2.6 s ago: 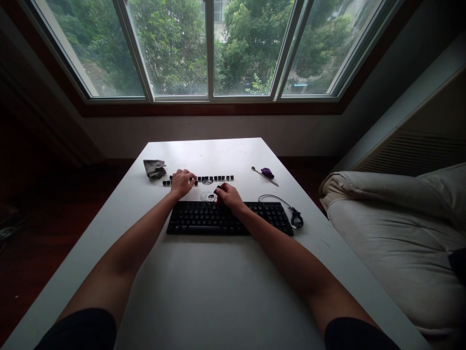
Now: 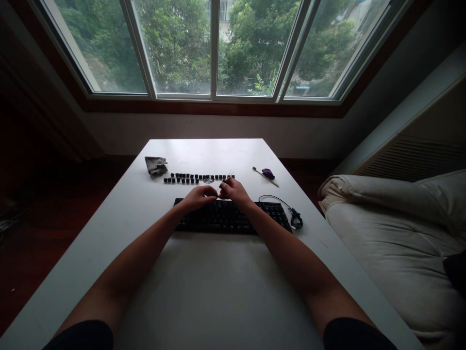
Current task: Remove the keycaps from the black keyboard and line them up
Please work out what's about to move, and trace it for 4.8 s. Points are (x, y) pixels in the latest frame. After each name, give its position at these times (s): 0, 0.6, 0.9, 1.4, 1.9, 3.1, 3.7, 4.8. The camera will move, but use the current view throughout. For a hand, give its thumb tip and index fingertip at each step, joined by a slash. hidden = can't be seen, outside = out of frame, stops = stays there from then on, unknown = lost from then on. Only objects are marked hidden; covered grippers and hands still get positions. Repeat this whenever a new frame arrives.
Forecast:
wire keycap puller: (223, 185) (225, 182) (226, 181) (226, 182) (231, 180) (233, 179) (224, 183) (221, 190)
black keycap: hidden (217, 193) (215, 191) (213, 187) (201, 178) (202, 181) hidden (201, 182)
left hand: (216, 198)/(218, 196) (217, 194)/(216, 192) (214, 193)/(217, 185) (215, 193)/(215, 190) (201, 177)/(203, 176) (203, 179)/(203, 180) (206, 186)/(208, 186) (219, 207)/(220, 205)
right hand: (221, 184)/(224, 185) (222, 181)/(224, 183) (224, 180)/(226, 182) (224, 180)/(227, 183) (229, 176)/(231, 180) (230, 176)/(232, 180) (220, 188)/(222, 188) (221, 197)/(220, 196)

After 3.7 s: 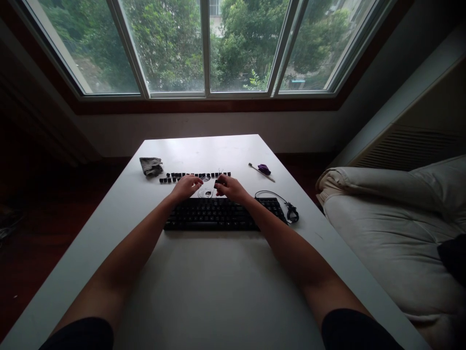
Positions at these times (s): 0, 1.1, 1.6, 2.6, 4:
left hand: (201, 185)/(203, 185) (215, 205)/(216, 203) (214, 197)/(214, 196) (211, 200)/(216, 196) (212, 197)/(216, 193)

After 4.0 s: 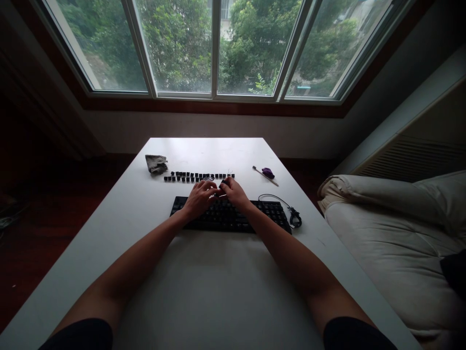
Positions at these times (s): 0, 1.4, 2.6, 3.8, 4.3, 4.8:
wire keycap puller: (223, 184) (233, 178) stops
black keycap: (216, 193) (207, 179) stops
left hand: (217, 198)/(221, 193) (208, 181)/(210, 180) stops
right hand: (221, 184)/(223, 185) (232, 176)/(233, 179) (229, 176)/(232, 180) stops

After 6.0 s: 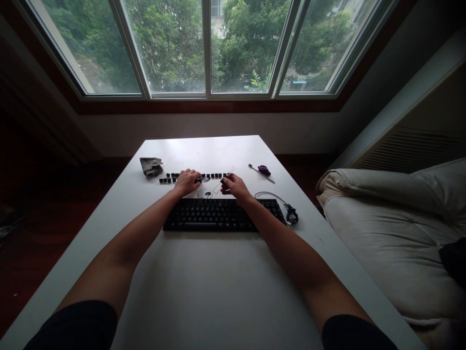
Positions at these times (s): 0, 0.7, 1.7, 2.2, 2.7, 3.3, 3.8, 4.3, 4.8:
wire keycap puller: (224, 178) (217, 186) (216, 193) (218, 189) (221, 188) stops
black keycap: hidden hidden hidden hidden (212, 197) (212, 198) (198, 181) (205, 179) (204, 179)
left hand: (199, 183)/(202, 179) (210, 201)/(211, 200) (209, 204)/(211, 201) (212, 204)/(214, 200) (213, 201)/(216, 192) (213, 204)/(216, 199) (199, 185)/(199, 182) (206, 183)/(207, 181) (205, 182)/(206, 180)
right hand: (222, 178)/(225, 179) (218, 192)/(218, 191) (215, 198)/(214, 197) (217, 192)/(218, 191) (220, 189)/(223, 191) stops

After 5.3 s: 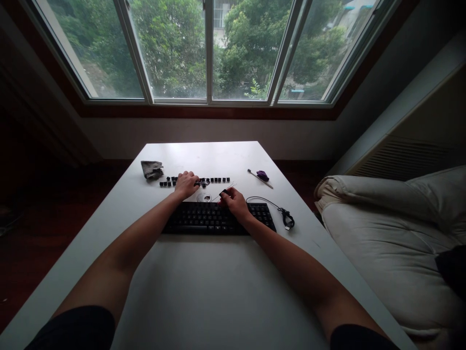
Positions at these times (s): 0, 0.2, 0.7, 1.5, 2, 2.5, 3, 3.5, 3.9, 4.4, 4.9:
black keyboard: (216, 219) (216, 219) (216, 219) (216, 219) (216, 219) (216, 219) (213, 218) (213, 219) (211, 218) (206, 221) (206, 221)
wire keycap puller: (223, 193) (223, 192) (223, 192) (223, 193) (223, 193) (222, 192) (218, 195) (216, 198) (215, 198) (211, 197) (217, 194)
left hand: (199, 186)/(200, 183) (199, 186)/(200, 184) (199, 186)/(201, 184) (195, 186)/(198, 182) (178, 180)/(181, 180) (202, 203)/(204, 201) (211, 210)/(212, 208) (213, 210)/(213, 209) (214, 209)/(213, 207) (207, 210)/(206, 209) (208, 206)/(209, 204)
right hand: (222, 193)/(224, 195) (222, 193)/(224, 195) (222, 193)/(225, 195) (222, 193)/(225, 195) (222, 193)/(224, 195) (222, 192)/(224, 193) (219, 198)/(218, 198) (217, 204)/(216, 201) (216, 202)/(215, 201) (210, 203)/(211, 201) (216, 197)/(217, 197)

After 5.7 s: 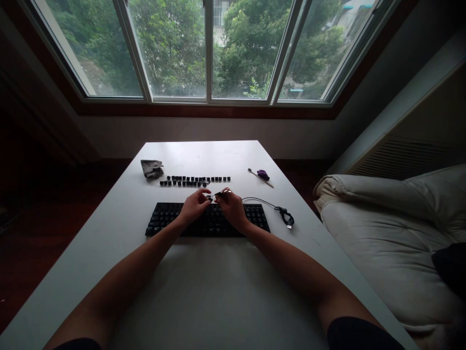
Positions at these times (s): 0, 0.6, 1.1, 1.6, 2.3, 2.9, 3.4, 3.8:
wire keycap puller: (220, 194) (221, 193) (247, 186) (243, 186) (247, 184) stops
black keycap: (209, 198) (210, 197) (209, 200) (204, 202) (208, 181) stops
left hand: (210, 201)/(211, 194) (210, 202)/(214, 195) (208, 205)/(213, 201) (204, 206)/(206, 204) (208, 184)/(211, 181) (210, 186)/(213, 185) (208, 186)/(211, 185) (207, 185)/(209, 185)
right hand: (216, 199)/(217, 199) (219, 194)/(223, 195) (245, 190)/(247, 189) (243, 189)/(245, 189) (246, 185)/(249, 185) stops

